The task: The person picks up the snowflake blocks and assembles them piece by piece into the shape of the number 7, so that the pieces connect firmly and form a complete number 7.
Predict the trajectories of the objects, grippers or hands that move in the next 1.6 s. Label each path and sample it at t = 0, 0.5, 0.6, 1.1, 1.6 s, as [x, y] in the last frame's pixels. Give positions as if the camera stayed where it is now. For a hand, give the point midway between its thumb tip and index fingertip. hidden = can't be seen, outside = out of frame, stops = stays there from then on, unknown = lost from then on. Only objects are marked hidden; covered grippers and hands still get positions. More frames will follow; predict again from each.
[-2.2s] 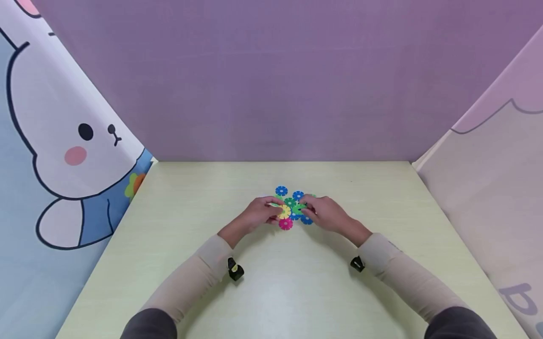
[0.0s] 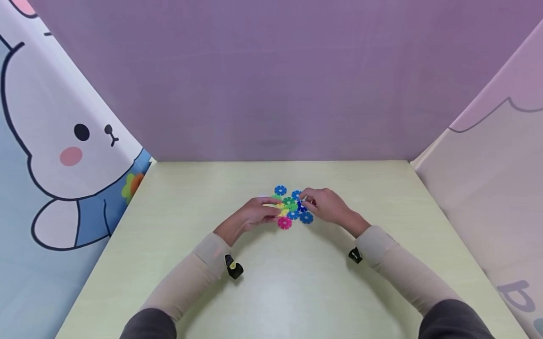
right hand: [299, 203] [306, 193] [307, 194] [308, 197] [308, 198]

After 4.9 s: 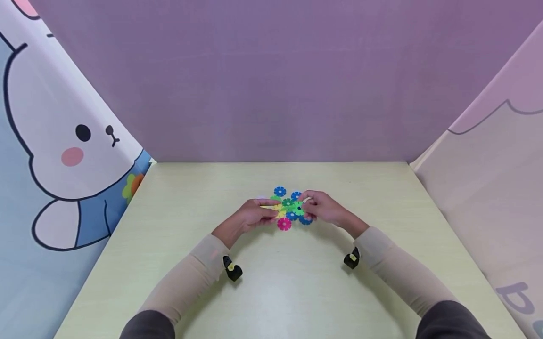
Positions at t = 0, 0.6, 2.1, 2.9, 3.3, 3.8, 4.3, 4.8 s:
blue snowflake block: [305, 220] [305, 220] [305, 220] [307, 214] [309, 214] [311, 214] [309, 208] [304, 207]
right hand: [298, 205] [296, 206] [306, 209] [307, 216] [309, 214] [309, 213] [308, 209] [305, 210]

